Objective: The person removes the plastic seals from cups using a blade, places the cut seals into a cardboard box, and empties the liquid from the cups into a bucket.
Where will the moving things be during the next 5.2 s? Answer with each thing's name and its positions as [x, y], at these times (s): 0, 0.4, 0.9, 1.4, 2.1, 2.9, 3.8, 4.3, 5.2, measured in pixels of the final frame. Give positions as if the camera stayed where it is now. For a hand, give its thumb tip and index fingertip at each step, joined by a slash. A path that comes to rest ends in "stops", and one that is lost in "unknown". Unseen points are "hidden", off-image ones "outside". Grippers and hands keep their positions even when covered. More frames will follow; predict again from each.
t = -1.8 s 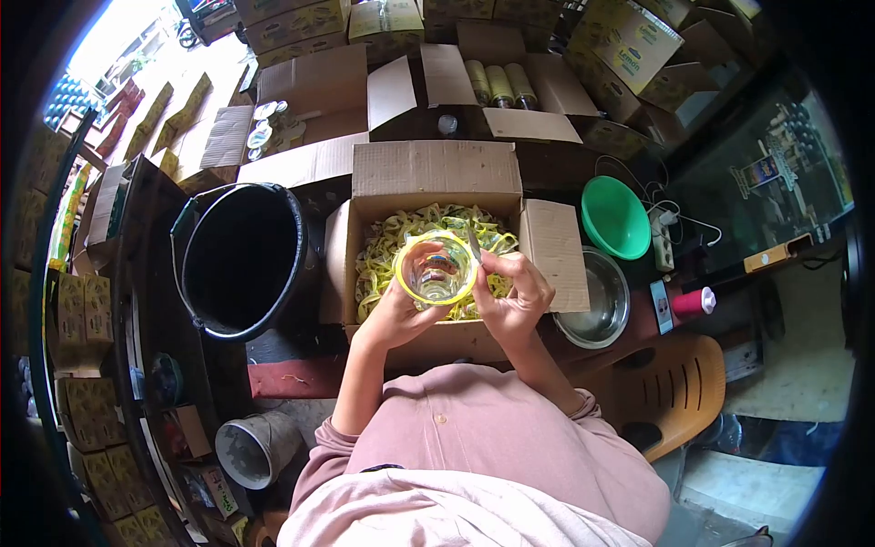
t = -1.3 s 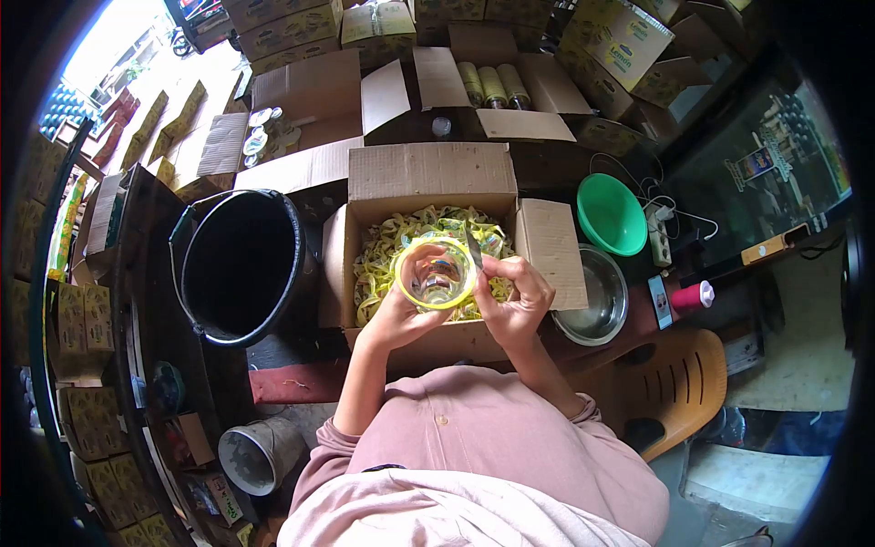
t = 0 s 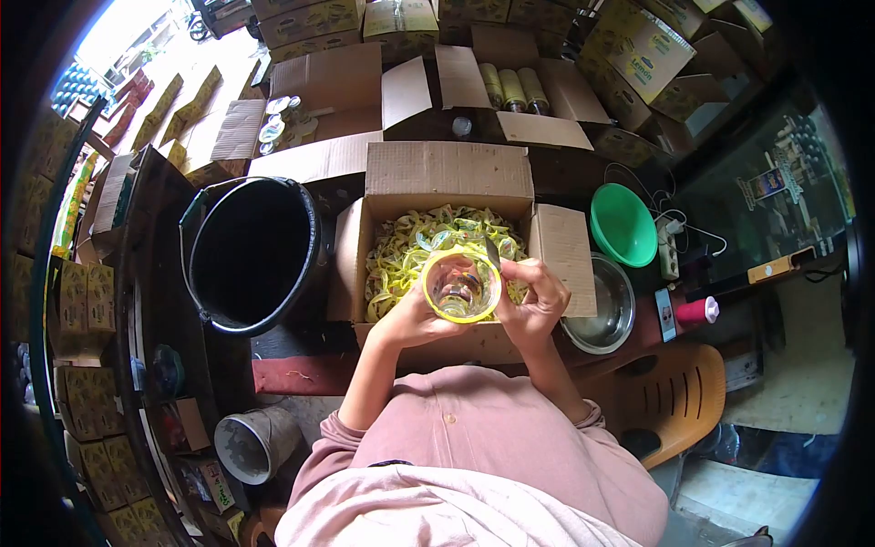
clear plastic cup with yellow rim: [461, 286] [452, 272] [456, 275] [443, 267] [456, 278] [444, 270] [448, 269] [451, 273] [444, 274]
left hand: [471, 324]/[462, 257] [470, 309]/[446, 243] [474, 309]/[456, 247] [473, 301]/[449, 241] [476, 310]/[453, 249] [468, 301]/[441, 244] [470, 304]/[439, 247] [461, 308]/[432, 243] [465, 306]/[443, 249]

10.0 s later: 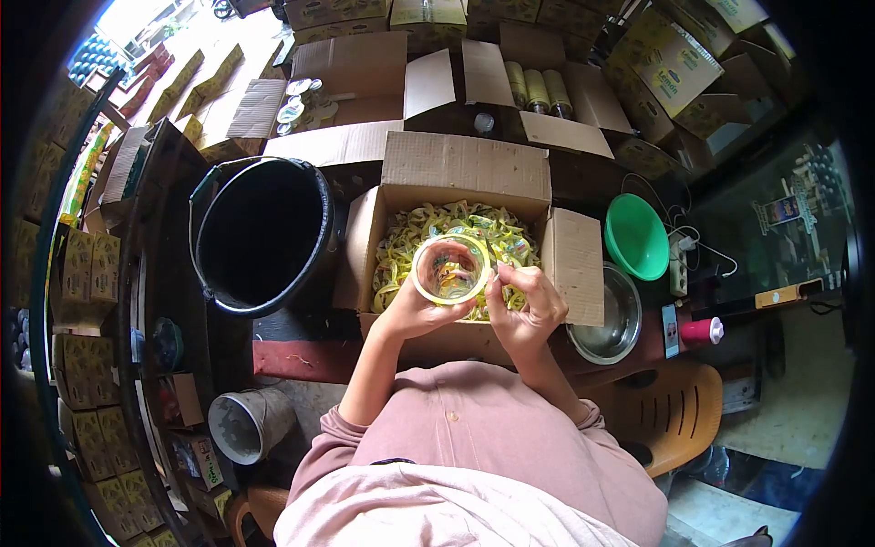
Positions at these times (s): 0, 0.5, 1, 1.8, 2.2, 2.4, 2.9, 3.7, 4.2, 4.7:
clear plastic cup with yellow rim: [451, 271] [449, 266] [452, 268] [458, 272] [447, 262] [451, 269] [441, 278] [278, 287] [241, 262] [219, 270]
small metal blade: [492, 258] [495, 252] [495, 254] [508, 242] [535, 233] [537, 237] [541, 246] [555, 312] [467, 363] [467, 363]
left hand: [473, 303]/[463, 250] [473, 301]/[455, 240] [471, 304]/[460, 246] [473, 304]/[463, 248] [461, 297]/[450, 237] [462, 305]/[449, 240] [433, 286]/[436, 234] [269, 263]/[291, 230] [249, 251]/[255, 238] [114, 393]/[143, 376]
right hand: [494, 279]/[501, 266] [497, 277]/[504, 267] [497, 280]/[506, 269] [505, 268]/[515, 259] [526, 259]/[537, 231] [523, 289]/[519, 249] [542, 262]/[550, 245] [559, 315]/[578, 298] [244, 302]/[229, 251] [261, 275]/[256, 249]

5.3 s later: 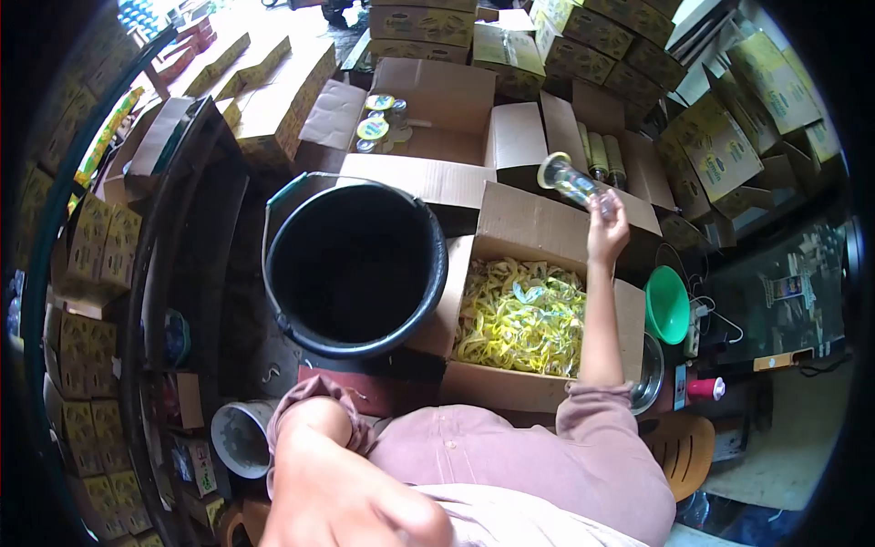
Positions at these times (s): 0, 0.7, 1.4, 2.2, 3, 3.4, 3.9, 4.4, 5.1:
clear plastic cup with yellow rim: [576, 185] [565, 193] [560, 201] [565, 187] stops
sealed cup with yellow lemon lid: hidden hidden hidden hidden [412, 125] [421, 98] [374, 302] [307, 309] [285, 296]
long clear plastic packet: hidden hidden hidden hidden hidden [408, 76] [399, 253] [371, 300] hidden
left hand: outside [327, 291]/[319, 305] [329, 289]/[320, 306] [327, 302]/[308, 289] [323, 299]/[309, 291] [326, 295]/[314, 282] [354, 285]/[380, 263] [292, 303]/[298, 270] [298, 297]/[256, 267]
right hand: [592, 198]/[606, 189] [551, 197]/[564, 189] [546, 213]/[560, 198] [361, 133]/[366, 115] [405, 118]/[417, 102] [435, 120]/[434, 88] [405, 366]/[415, 352] [497, 241]/[505, 220] [346, 270]/[356, 263]

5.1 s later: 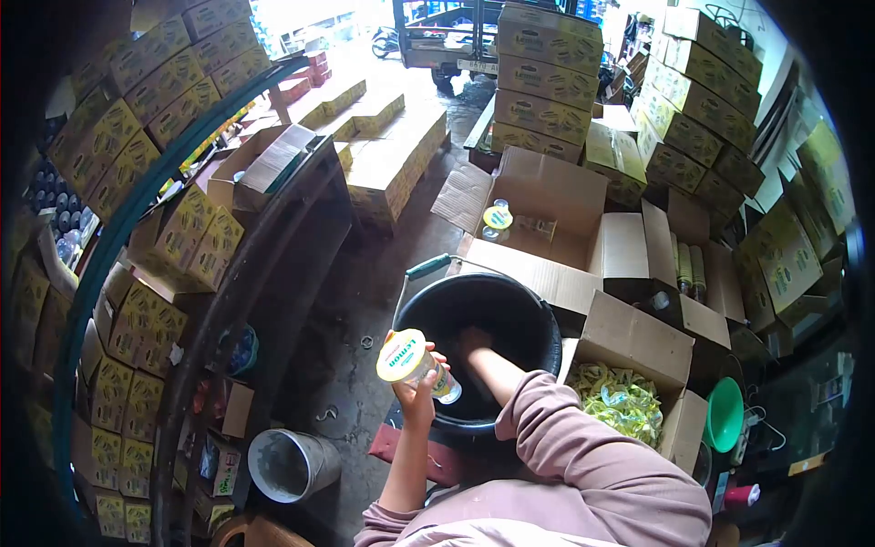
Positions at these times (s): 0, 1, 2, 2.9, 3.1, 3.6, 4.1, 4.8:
long clear plastic packet: hidden [522, 375] [515, 401] [511, 398] [512, 400] [517, 395] [589, 253] [591, 265]
right hand: [453, 347]/[462, 342] [526, 378]/[519, 370] [517, 404]/[510, 396] [509, 408]/[508, 398] [510, 407]/[506, 397] [521, 399]/[521, 390] [608, 255]/[608, 253] [588, 259]/[595, 259]

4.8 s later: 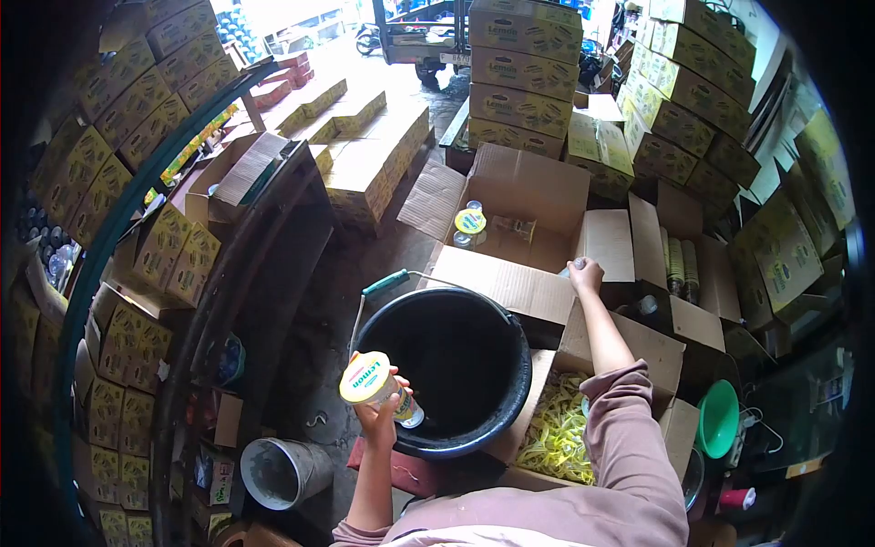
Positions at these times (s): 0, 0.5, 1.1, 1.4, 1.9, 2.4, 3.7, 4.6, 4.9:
small metal blade: hidden hidden hidden [652, 486] [654, 490] [662, 415] [478, 408] [443, 413] [444, 411]
sealed cup with yellow lemon lid: [381, 390] [382, 391] [394, 403] [395, 403] [400, 397] [422, 400] [436, 399] stops
left hand: [398, 396]/[357, 354] [399, 397]/[358, 354] [410, 401]/[374, 362] [410, 401]/[377, 363] [418, 402]/[408, 379] [442, 411]/[435, 387] [463, 408]/[434, 380] stops
right hand: [568, 262]/[576, 262] [607, 279]/[607, 285] [665, 483]/[676, 476] [677, 496]/[679, 493] [646, 498]/[657, 499] [647, 425]/[652, 422] [499, 414]/[490, 393] [467, 425]/[449, 412] [472, 428]/[450, 413]

